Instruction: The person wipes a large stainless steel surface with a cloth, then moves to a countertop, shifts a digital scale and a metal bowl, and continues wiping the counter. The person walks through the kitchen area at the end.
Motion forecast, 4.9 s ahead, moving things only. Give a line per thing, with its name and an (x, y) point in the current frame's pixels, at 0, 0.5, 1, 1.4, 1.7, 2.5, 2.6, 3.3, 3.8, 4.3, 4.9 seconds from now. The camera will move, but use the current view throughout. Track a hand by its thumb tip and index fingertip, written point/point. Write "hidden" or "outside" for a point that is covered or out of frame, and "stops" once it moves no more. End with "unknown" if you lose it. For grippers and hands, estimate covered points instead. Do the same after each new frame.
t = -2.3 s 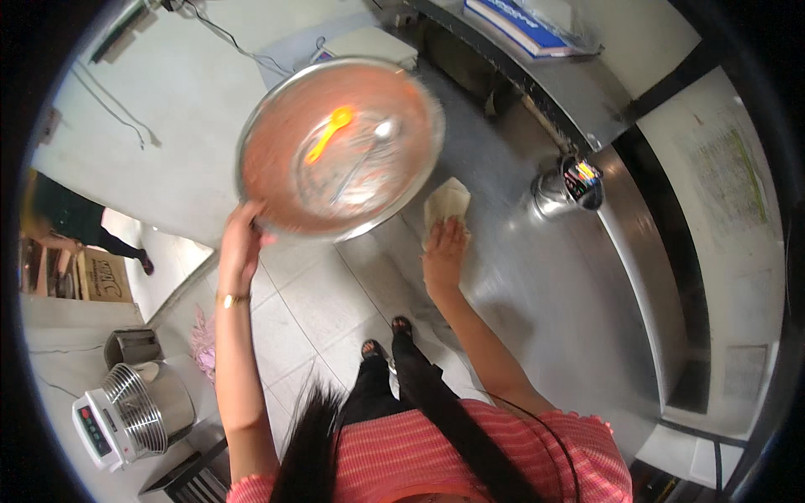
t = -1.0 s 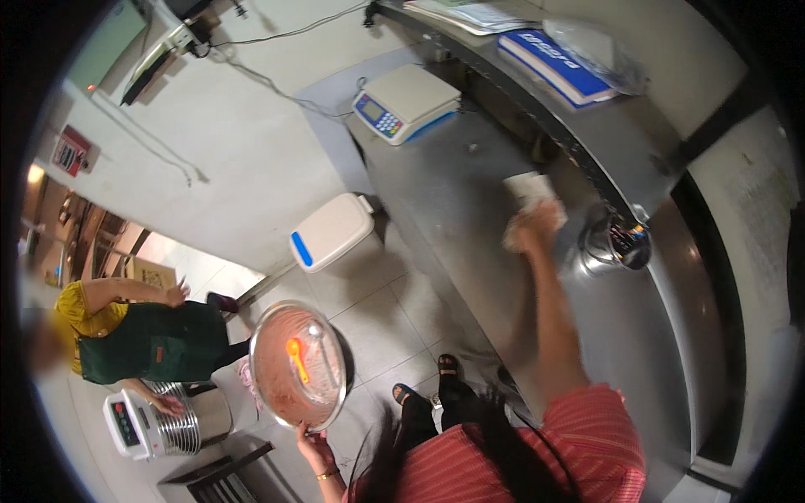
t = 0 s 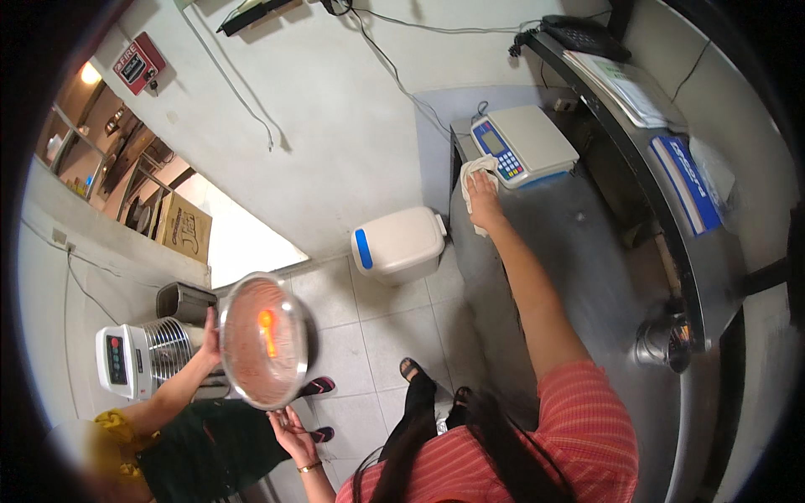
large metal mixing bowl with spoons: (265, 341) (76, 255) stops
off-white wiping cloth: (478, 186) (481, 192) (539, 206) (588, 291) (590, 470) outside outside outside (292, 423) (212, 346) (175, 196)
left hand: (270, 415)/(278, 407) (338, 343)/(339, 336) (473, 213)/(482, 194) (508, 184)/(519, 170) (508, 245)/(521, 231) (464, 401)/(468, 383) (449, 411)/(451, 392) (313, 500)/(307, 494) (262, 455)/(255, 444) (199, 345)/(200, 341) (158, 209)/(159, 203)
right hand: (475, 210)/(469, 176) (488, 223)/(488, 195) (528, 211)/(540, 196) (569, 314)/(596, 306) (580, 449)/(596, 460) outside outside (488, 471)/(499, 463) (280, 413)/(286, 406) (194, 341)/(203, 342) (185, 171)/(187, 177)

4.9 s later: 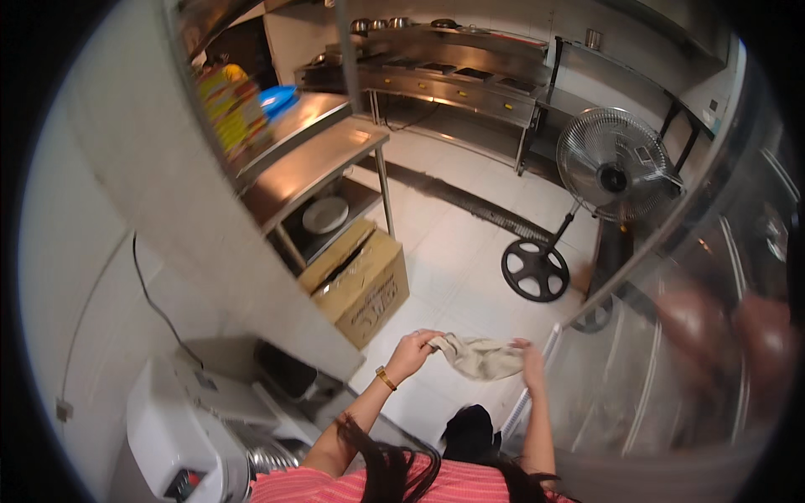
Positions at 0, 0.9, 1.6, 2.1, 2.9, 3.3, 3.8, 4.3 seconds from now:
off-white wiping cloth: (479, 356) (477, 170) (404, 137) (331, 145) (277, 138) (226, 122) (234, 124) (234, 124)
left hand: (439, 345)/(447, 336) (485, 165)/(476, 161) (405, 115)/(399, 113) (329, 111)/(326, 113) (279, 106)/(274, 108) (240, 93)/(232, 100) (328, 99)/(328, 100) (370, 95)/(368, 99)
right hand: (529, 347)/(516, 344) (475, 118)/(467, 126) (466, 135)/(464, 136) (444, 130)/(445, 131) (369, 106)/(371, 106) (328, 105)/(329, 105) (312, 117)/(312, 117) (362, 91)/(366, 94)

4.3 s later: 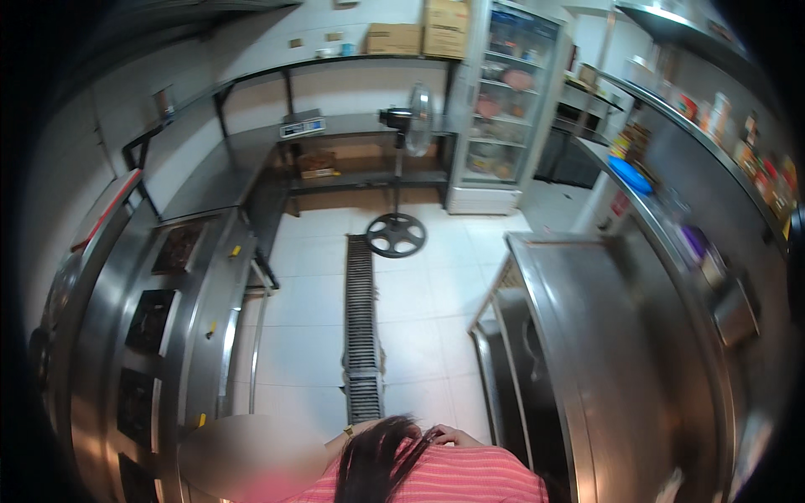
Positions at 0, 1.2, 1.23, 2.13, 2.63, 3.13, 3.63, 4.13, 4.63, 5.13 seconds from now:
left hand: (403, 442)/(406, 445) (447, 175)/(454, 180) (448, 173)/(453, 179) (532, 156)/(530, 160) (568, 156)/(566, 159) (601, 158)/(605, 164) (618, 144)/(622, 149) (629, 163)/(630, 161) (633, 166)/(635, 164) (636, 163)/(635, 164)
right hand: (421, 450)/(414, 442) (462, 208)/(460, 214) (464, 204)/(462, 210) (541, 163)/(539, 167) (577, 160)/(576, 161) (596, 149)/(595, 148) (628, 180)/(627, 182) (626, 163)/(621, 161) (635, 165)/(633, 164) (639, 162)/(638, 163)

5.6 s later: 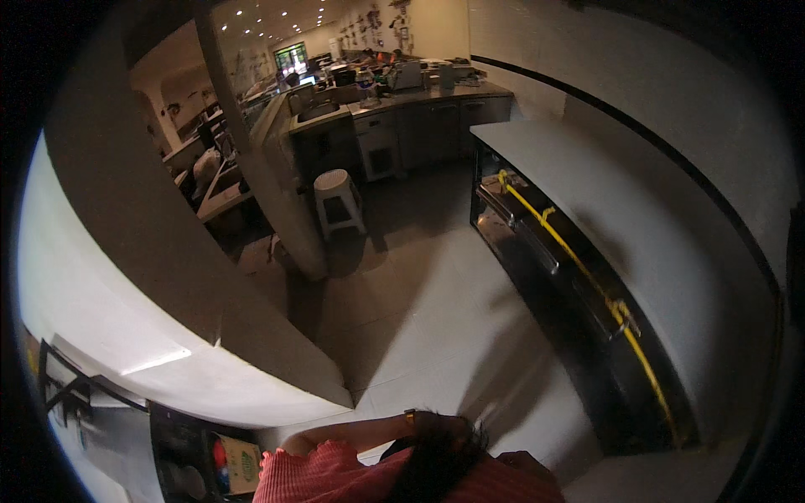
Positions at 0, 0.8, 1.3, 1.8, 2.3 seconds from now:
left hand: (460, 449)/(463, 440) (574, 343)/(569, 340) (571, 334)/(566, 334) (563, 326)/(557, 328) (556, 327)/(550, 331)
right hand: (481, 450)/(479, 444) (568, 336)/(561, 337) (576, 324)/(569, 327) (576, 324)/(569, 326) (582, 329)/(577, 333)

